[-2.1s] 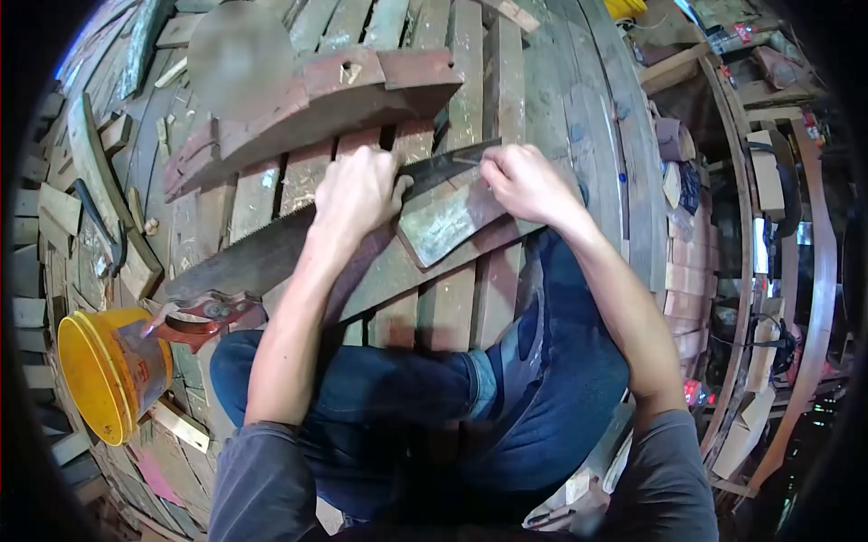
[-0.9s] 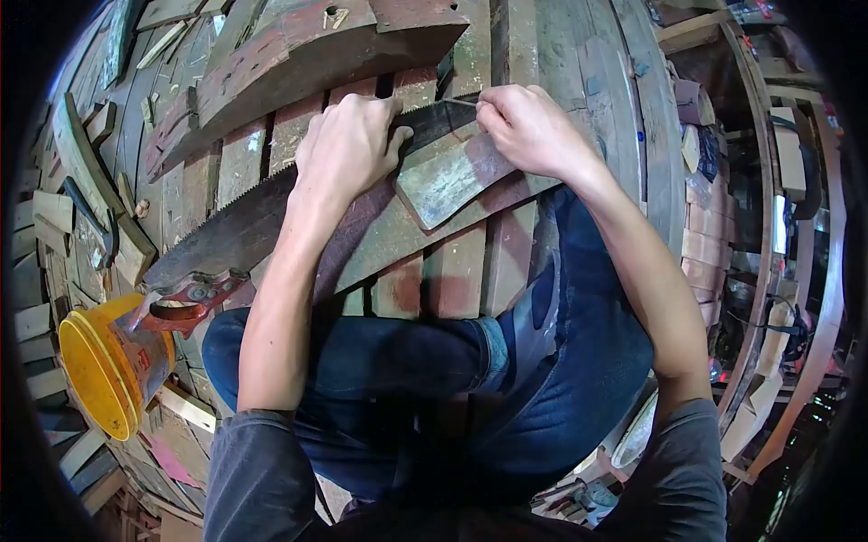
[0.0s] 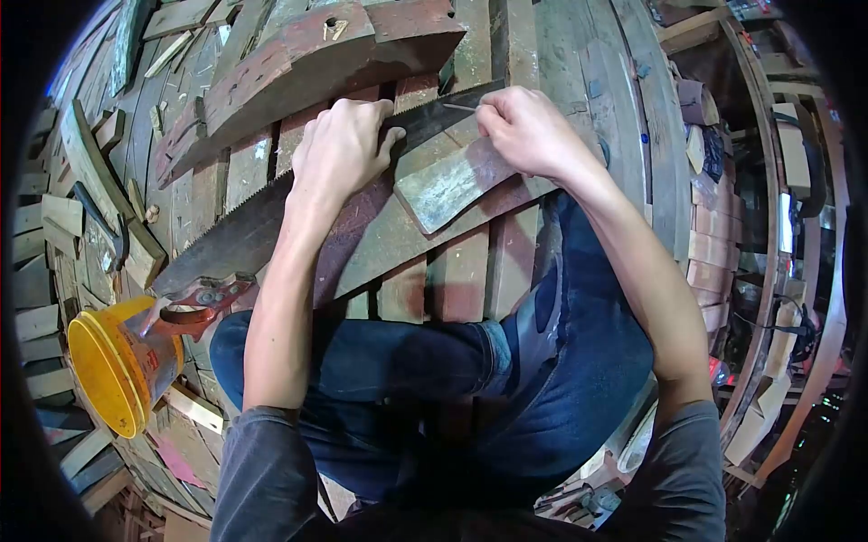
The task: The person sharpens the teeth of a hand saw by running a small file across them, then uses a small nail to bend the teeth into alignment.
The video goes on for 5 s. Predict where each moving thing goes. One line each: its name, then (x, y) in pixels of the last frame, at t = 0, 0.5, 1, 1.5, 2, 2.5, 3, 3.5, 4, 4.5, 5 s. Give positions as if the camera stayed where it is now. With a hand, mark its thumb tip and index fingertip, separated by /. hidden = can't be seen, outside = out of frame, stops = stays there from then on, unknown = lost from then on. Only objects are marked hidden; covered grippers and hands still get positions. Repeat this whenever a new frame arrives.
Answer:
small thin metal nail: (464, 108) (455, 105) (450, 107) (450, 106) (450, 107) (441, 109) (459, 108) (460, 108) (447, 108) (458, 105) (446, 107)
left hand: (394, 132)/(384, 110) (399, 135)/(386, 113) (398, 137)/(387, 116) (396, 136)/(380, 121) (400, 136)/(382, 123) (406, 139)/(387, 132) (401, 139)/(387, 124) (401, 140)/(387, 123) (406, 142)/(391, 127) (402, 137)/(382, 127) (406, 142)/(391, 128)
right hand: (478, 109)/(488, 125) (468, 106)/(479, 122) (458, 114)/(472, 128) (465, 108)/(481, 122) (464, 110)/(478, 121) (450, 111)/(464, 126) (471, 107)/(486, 124) (471, 109)/(486, 124) (454, 118)/(471, 132) (473, 106)/(485, 120) (460, 112)/(470, 133)

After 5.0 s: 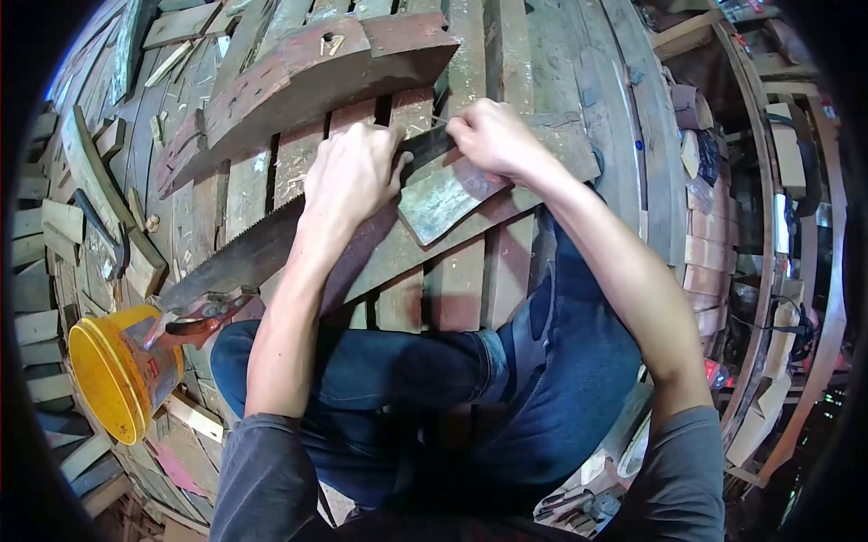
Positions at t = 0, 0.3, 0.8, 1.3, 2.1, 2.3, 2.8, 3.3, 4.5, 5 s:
hand saw with red handle: (278, 234) (273, 230) (272, 224) (280, 219) stops
small thin metal nail: (441, 121) (476, 119) (484, 120) (482, 121) (469, 127) (467, 127) (483, 126) (471, 128) (470, 127) (464, 129)
left hand: (401, 156)/(387, 142) (400, 154)/(381, 140) (401, 158)/(383, 142) (402, 170)/(388, 132) (403, 172)/(389, 126) (404, 174)/(390, 127) (405, 171)/(394, 124) (400, 170)/(390, 128) (404, 171)/(395, 123) (404, 170)/(396, 124)
right hand: (454, 126)/(464, 146) (492, 117)/(503, 148) (500, 110)/(515, 129) (498, 119)/(510, 133) (477, 133)/(488, 139) (477, 131)/(487, 139) (496, 127)/(509, 144) (485, 132)/(496, 141) (485, 134)/(496, 137) (475, 139)/(489, 138)

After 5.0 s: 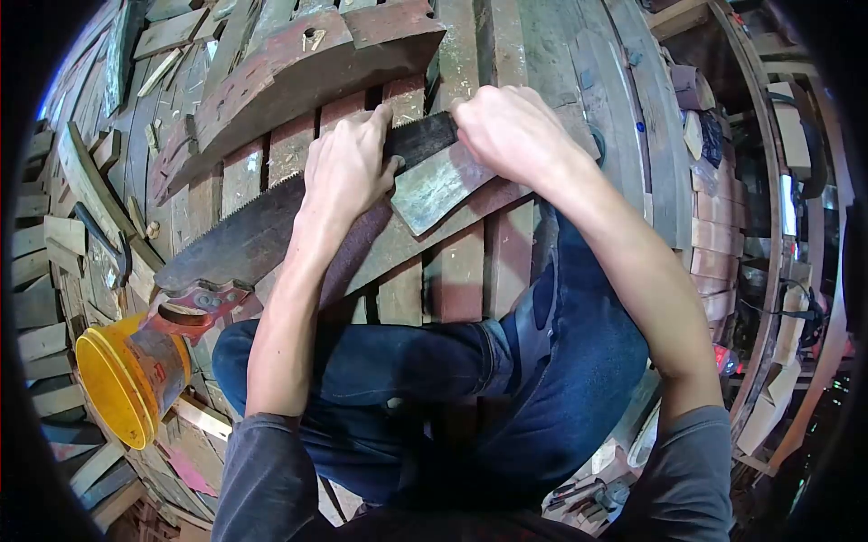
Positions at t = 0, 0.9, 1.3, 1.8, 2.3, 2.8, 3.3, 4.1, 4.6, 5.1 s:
small thin metal nail: (452, 115) (464, 111) (462, 111) (453, 116) (455, 111) (452, 111) (470, 110) stops
right hand: (464, 124)/(478, 122) (478, 113)/(490, 121) (477, 113)/(489, 120) (470, 128)/(476, 131) (465, 122)/(478, 130) (470, 109)/(472, 131) (486, 112)/(495, 120) (485, 110)/(491, 123) (483, 120)/(485, 121) (481, 109)/(491, 120)

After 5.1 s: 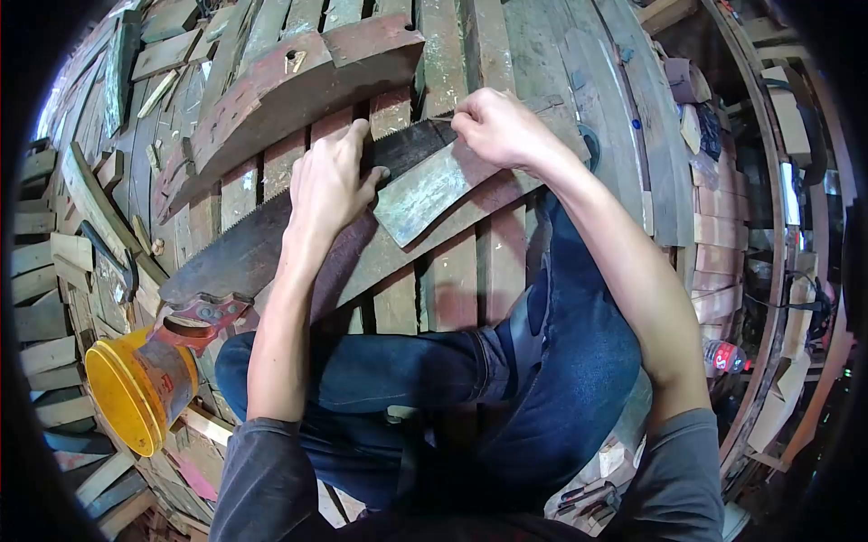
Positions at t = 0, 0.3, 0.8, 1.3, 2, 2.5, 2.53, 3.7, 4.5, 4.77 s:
right hand: (458, 118)/(470, 128) (460, 120)/(468, 122) (456, 122)/(463, 123) (457, 121)/(463, 122) (454, 125)/(463, 127) (450, 129)/(465, 142) (453, 126)/(464, 142) (462, 122)/(469, 125) (453, 127)/(456, 149) (453, 140)/(461, 147)

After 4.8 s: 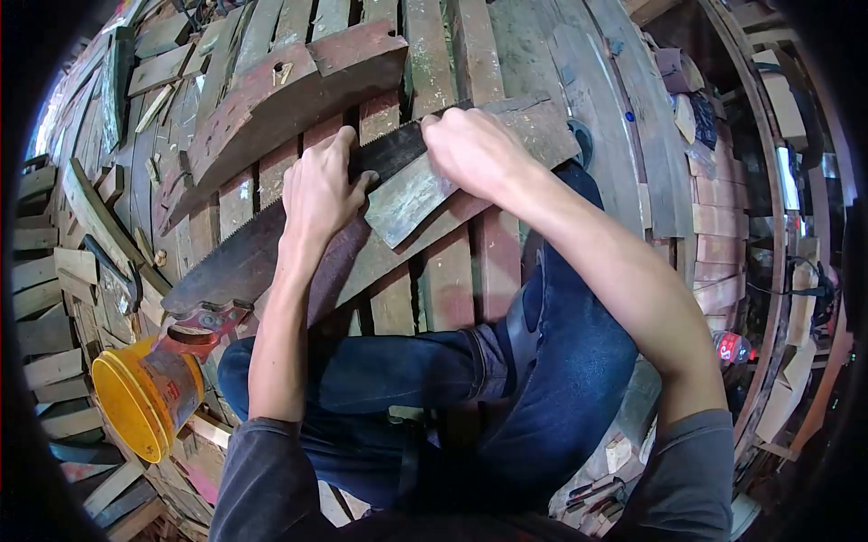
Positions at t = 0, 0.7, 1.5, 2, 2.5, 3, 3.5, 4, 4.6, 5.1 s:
right hand: (437, 142)/(445, 148) (434, 130)/(450, 142) (431, 136)/(440, 146) (420, 120)/(423, 149) (434, 132)/(444, 133) (448, 117)/(460, 123) (442, 120)/(452, 122) (442, 111)/(449, 109) (445, 119)/(458, 122) (426, 134)/(448, 142)

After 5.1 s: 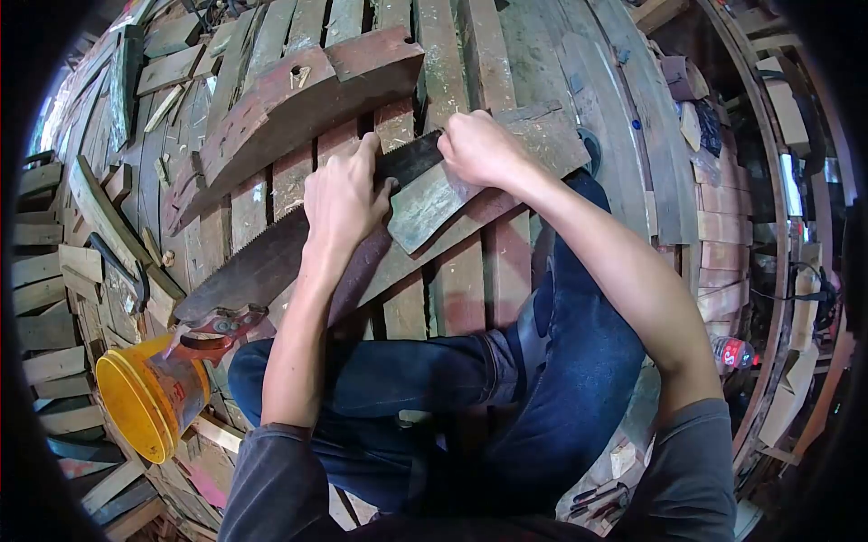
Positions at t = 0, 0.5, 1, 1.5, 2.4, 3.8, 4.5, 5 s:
right hand: (443, 141)/(464, 150) (454, 133)/(466, 139) (454, 139)/(465, 142) (446, 132)/(451, 140) (464, 141)/(477, 146) (465, 136)/(475, 143) (453, 147)/(472, 154) (448, 146)/(467, 151)

